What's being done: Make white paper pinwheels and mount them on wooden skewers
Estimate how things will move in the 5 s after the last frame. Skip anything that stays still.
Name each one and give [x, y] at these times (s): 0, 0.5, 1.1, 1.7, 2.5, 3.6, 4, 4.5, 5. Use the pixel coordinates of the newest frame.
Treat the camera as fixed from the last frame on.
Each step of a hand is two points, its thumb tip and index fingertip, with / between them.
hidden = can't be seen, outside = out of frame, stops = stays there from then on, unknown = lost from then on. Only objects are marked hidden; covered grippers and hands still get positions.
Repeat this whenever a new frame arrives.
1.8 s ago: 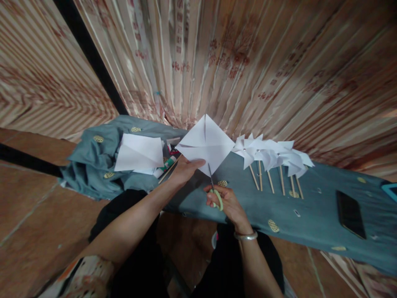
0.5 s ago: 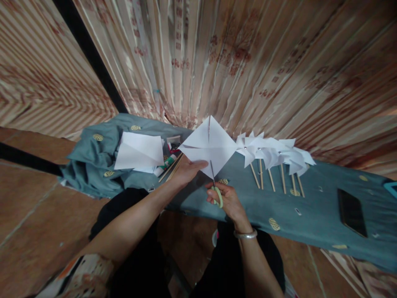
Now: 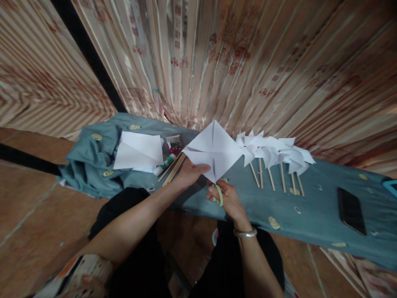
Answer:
white paper square with diagonal slits: [213, 151] [212, 152] [215, 154] [214, 155] [213, 154] [210, 174] [213, 173] [210, 164] [201, 150]
scissors with light green handles: [217, 190] [217, 189] [218, 191] [218, 190] [217, 191] [243, 181] [238, 185] [231, 176] [221, 174]
left hand: [211, 167]/[208, 161] [211, 167]/[208, 162] [213, 170]/[210, 165] [213, 171]/[209, 166] [211, 168]/[208, 162] [199, 186]/[202, 179] [203, 174]/[207, 174] [214, 180]/[212, 172] [205, 163]/[201, 156]
right hand: [206, 188]/[208, 189] [205, 189]/[207, 188] [206, 186]/[209, 192] [206, 186]/[210, 192] [207, 187]/[205, 190] [231, 180]/[233, 177] [224, 183]/[227, 178] [219, 173]/[223, 174] [212, 171]/[212, 173]

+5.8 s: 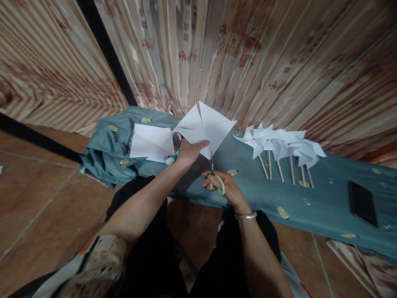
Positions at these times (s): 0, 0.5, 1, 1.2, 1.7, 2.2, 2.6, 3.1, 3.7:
left hand: [210, 142]/[204, 137] [212, 144]/[208, 139] [212, 145]/[207, 141] [212, 144]/[207, 140] [211, 144]/[206, 136] [210, 145]/[206, 141] [210, 150]/[208, 145] stops

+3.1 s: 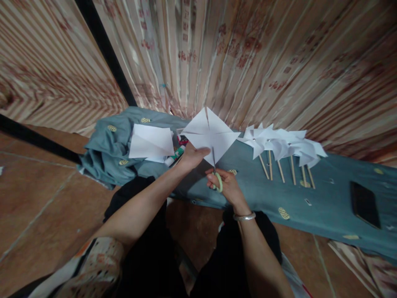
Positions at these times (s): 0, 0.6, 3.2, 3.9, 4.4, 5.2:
white paper square with diagonal slits: [210, 136] [209, 135] [216, 141] [216, 141] [208, 137] [230, 171]
scissors with light green handles: [216, 175] [216, 174] [219, 175] [220, 175] [223, 184] [259, 180]
left hand: [210, 150]/[208, 147] [210, 151]/[208, 147] [211, 159]/[210, 153] [212, 158]/[211, 153] [210, 152]/[208, 147] [225, 183]/[225, 176]
right hand: [206, 176]/[205, 176] [205, 176]/[206, 177] [207, 172]/[212, 180] [207, 172]/[214, 181] [214, 189]/[218, 187] [257, 187]/[266, 178]

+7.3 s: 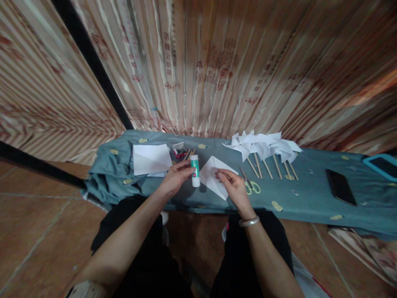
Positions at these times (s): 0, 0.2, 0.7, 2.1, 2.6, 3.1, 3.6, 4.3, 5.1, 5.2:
green and white glue stick: [195, 169] [198, 171] [203, 175] [234, 165] [235, 164] [231, 168] [229, 168] stops
white glue stick cap: [196, 182] [199, 184] [196, 186] hidden [193, 168] stops
left hand: [197, 170]/[196, 164] [201, 170]/[200, 166] [204, 175]/[203, 169] [195, 171]/[200, 163] [218, 199]/[223, 184] stops
right hand: [219, 174]/[216, 172] [209, 174]/[204, 174] [199, 180]/[200, 178] [235, 161]/[231, 167] [232, 164]/[234, 164] [224, 169]/[227, 172] [221, 170]/[226, 172] [219, 171]/[223, 172] stops

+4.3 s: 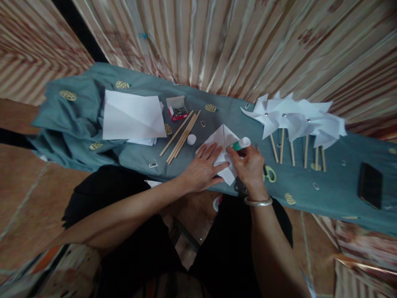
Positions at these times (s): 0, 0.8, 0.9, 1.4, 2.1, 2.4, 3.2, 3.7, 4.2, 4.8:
green and white glue stick: [239, 145] [240, 149] [241, 149] [242, 148] [241, 145] [241, 145] [237, 144] [238, 147] [276, 143] [260, 140]
left hand: [222, 181]/[228, 164] [222, 181]/[228, 164] [222, 181]/[228, 164] [222, 180]/[228, 165] [222, 180]/[228, 165] [222, 181]/[228, 165] [222, 181]/[229, 164] [222, 180]/[228, 164] [222, 181]/[229, 164] [187, 143]/[194, 136]
right hand: [228, 147]/[232, 149] [229, 151]/[232, 152] [230, 151]/[232, 153] [231, 151]/[235, 152] [231, 148]/[235, 149] [230, 149]/[234, 149] [228, 147]/[231, 148] [228, 151]/[232, 150] [263, 141]/[266, 141] [271, 133]/[262, 141]

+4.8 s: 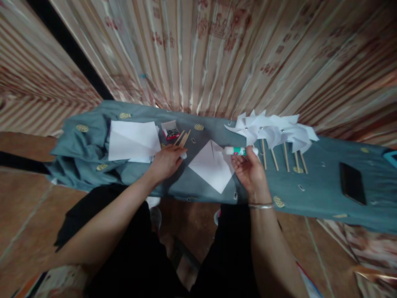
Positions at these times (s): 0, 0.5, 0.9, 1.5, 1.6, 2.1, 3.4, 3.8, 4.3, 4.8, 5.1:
green and white glue stick: [240, 151] [223, 154] [217, 157] [214, 158] [213, 158] [210, 159] [196, 145] stops
white glue stick cap: [184, 155] [196, 156] [195, 157] [196, 157] [196, 157] [195, 159] hidden hidden [187, 153] stops
left hand: [181, 158]/[188, 152] [198, 162]/[196, 153] [197, 163]/[196, 154] [196, 163]/[196, 154] [196, 163]/[196, 154] [196, 165]/[198, 156] [191, 151]/[189, 146] [193, 153]/[190, 144] [209, 182]/[210, 180] [209, 177]/[210, 181] [212, 178]/[214, 175]
right hand: [247, 145]/[242, 151] [227, 152]/[228, 153] [219, 156]/[221, 155] [215, 158]/[217, 155] [216, 158]/[216, 155] [213, 159]/[212, 156] [234, 162]/[230, 157] [241, 165]/[238, 162] [231, 176]/[227, 173] [223, 179]/[222, 174] [221, 174]/[221, 174]

